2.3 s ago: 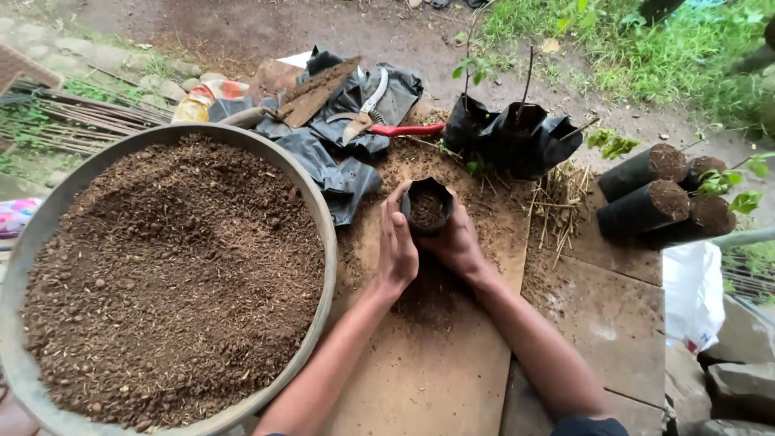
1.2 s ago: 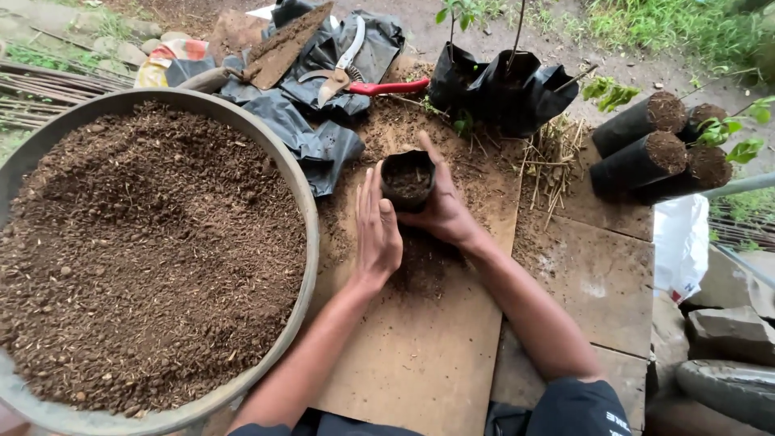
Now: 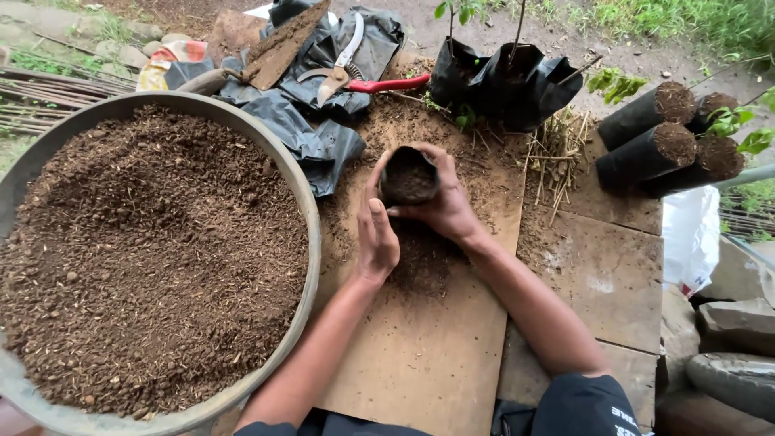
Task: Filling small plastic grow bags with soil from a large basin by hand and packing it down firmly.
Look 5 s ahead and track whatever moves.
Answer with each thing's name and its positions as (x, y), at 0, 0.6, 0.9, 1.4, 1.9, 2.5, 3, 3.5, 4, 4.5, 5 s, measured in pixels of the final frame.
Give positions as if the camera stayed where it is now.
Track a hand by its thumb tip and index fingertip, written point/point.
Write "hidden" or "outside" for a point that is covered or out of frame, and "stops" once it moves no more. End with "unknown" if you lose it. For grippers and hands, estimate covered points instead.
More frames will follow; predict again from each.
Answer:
small black plastic grow bag with soil: (408, 178) (409, 170) (403, 170) (405, 169) (405, 169) (374, 161) (380, 161) (387, 159) (402, 158) (407, 163) (405, 164)
left hand: (372, 200)/(388, 152) (361, 196)/(376, 152) (358, 191)/(373, 145) (426, 268)/(406, 211) (423, 206)/(361, 157) (410, 179)/(354, 140) (417, 178)/(363, 143) (418, 178)/(367, 141) (439, 183)/(391, 140) (432, 190)/(393, 145) (433, 189)/(388, 143)
right hand: (383, 213)/(411, 143) (383, 202)/(413, 130) (442, 171)/(444, 127) (429, 252)/(430, 208) (399, 256)/(399, 232) (397, 233)/(390, 221) (422, 201)/(405, 181) (415, 242)/(409, 217) (452, 189)/(442, 207) (484, 81)/(452, 100) (475, 129)/(435, 119)

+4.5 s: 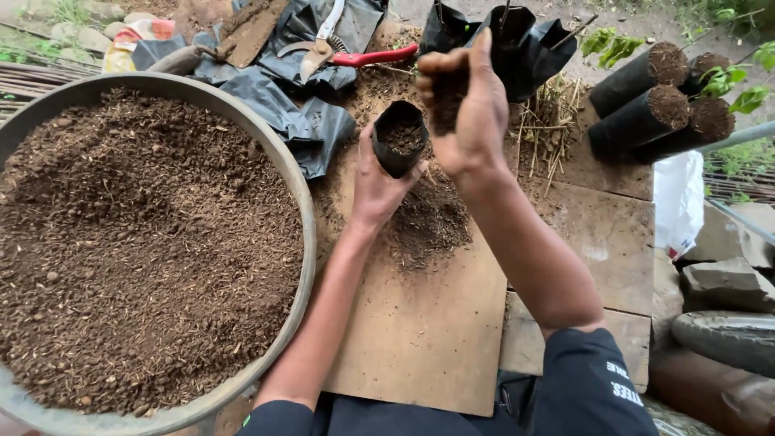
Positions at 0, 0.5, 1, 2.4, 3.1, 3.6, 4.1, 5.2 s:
small black plastic grow bag with soil: (400, 138) (398, 139) (395, 137) (372, 133) (370, 136) (350, 141) (335, 140) (401, 143)
left hand: (427, 165)/(384, 119) (427, 163)/(379, 118) (426, 162)/(376, 115) (404, 149)/(346, 106) (404, 148)/(343, 112) (387, 146)/(320, 119) (377, 141)/(308, 123) (436, 168)/(385, 109)
right hand: (481, 43)/(447, 65) (474, 94)/(430, 86) (459, 222)/(447, 202) (424, 197)/(421, 184) (392, 245)/(395, 215) (385, 193)/(369, 165) (398, 191)/(373, 162) (443, 167)/(441, 155)

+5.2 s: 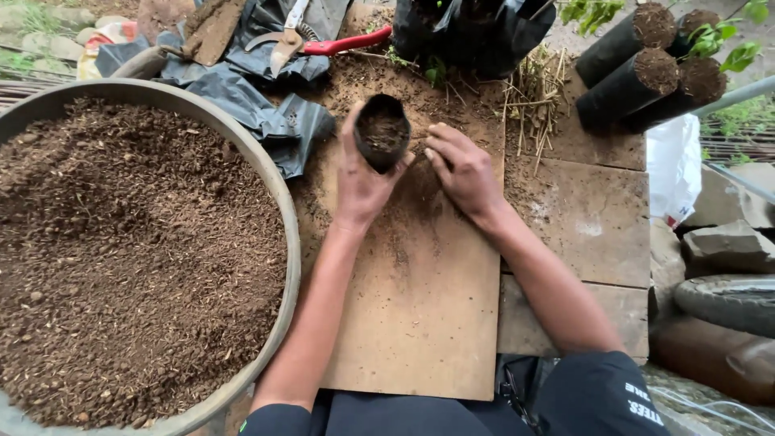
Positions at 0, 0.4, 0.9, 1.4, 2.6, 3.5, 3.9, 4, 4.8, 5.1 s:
small black plastic grow bag with soil: (381, 132) (383, 132) (380, 131) (381, 134) (381, 134) (381, 134) (395, 124) (395, 124) (389, 125) (380, 130)
left hand: (418, 155)/(359, 98) (388, 155)/(351, 100) (367, 158)/(352, 95) (332, 224)/(328, 157) (85, 265)/(94, 231) (403, 168)/(335, 133) (422, 154)/(382, 99) (422, 155)/(386, 101) (422, 163)/(376, 96) (327, 150)/(384, 92)
right hand: (428, 154)/(424, 141) (422, 150)/(422, 143) (421, 150)/(421, 138) (443, 146)/(409, 119) (152, 271)/(170, 249) (399, 201)/(399, 188) (430, 210)/(417, 170) (446, 204)/(427, 169) (420, 203)/(415, 197) (402, 129)/(393, 118)

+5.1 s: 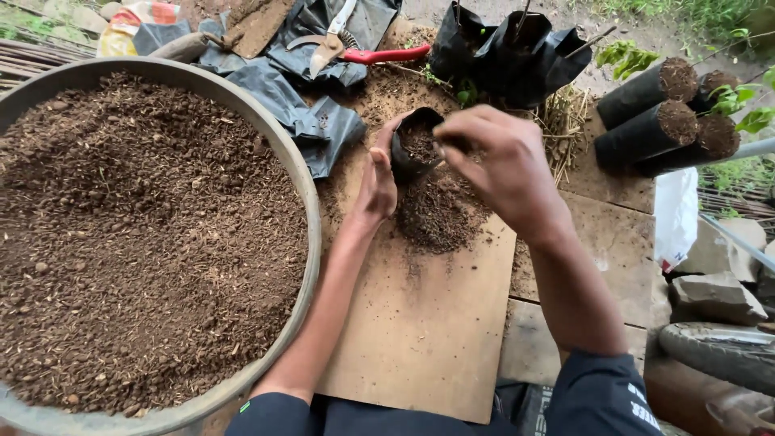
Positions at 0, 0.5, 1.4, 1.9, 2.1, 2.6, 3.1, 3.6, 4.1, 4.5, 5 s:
left hand: (366, 157)/(422, 108) (368, 149)/(419, 111) (366, 151)/(422, 112) (365, 150)/(425, 111) (368, 150)/(431, 110) (358, 142)/(417, 110) (363, 142)/(420, 111) (357, 146)/(423, 115) (337, 139)/(401, 111) (375, 142)/(427, 114) (383, 154)/(436, 120)
right hand: (442, 146)/(435, 135) (461, 168)/(454, 152) (449, 160)/(443, 152) (442, 152)/(415, 132) (459, 144)/(424, 121) (430, 237)/(433, 198) (434, 223)/(429, 215) (432, 126)/(422, 113) (409, 226)/(401, 217) (431, 234)/(423, 232) (434, 143)/(418, 130)

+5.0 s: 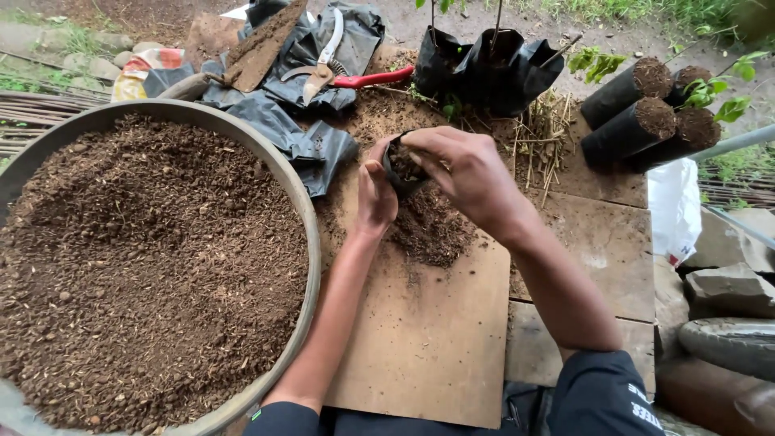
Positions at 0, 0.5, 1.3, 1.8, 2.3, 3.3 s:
left hand: (370, 169)/(421, 134) (364, 165)/(422, 133) (350, 160)/(408, 128) (337, 159)/(389, 132) (360, 159)/(409, 130) (363, 159)/(405, 135)
right hand: (417, 155)/(401, 145) (431, 170)/(389, 147) (434, 166)/(412, 136) (402, 260)/(394, 233) (411, 254)/(411, 225) (454, 77)/(435, 89)

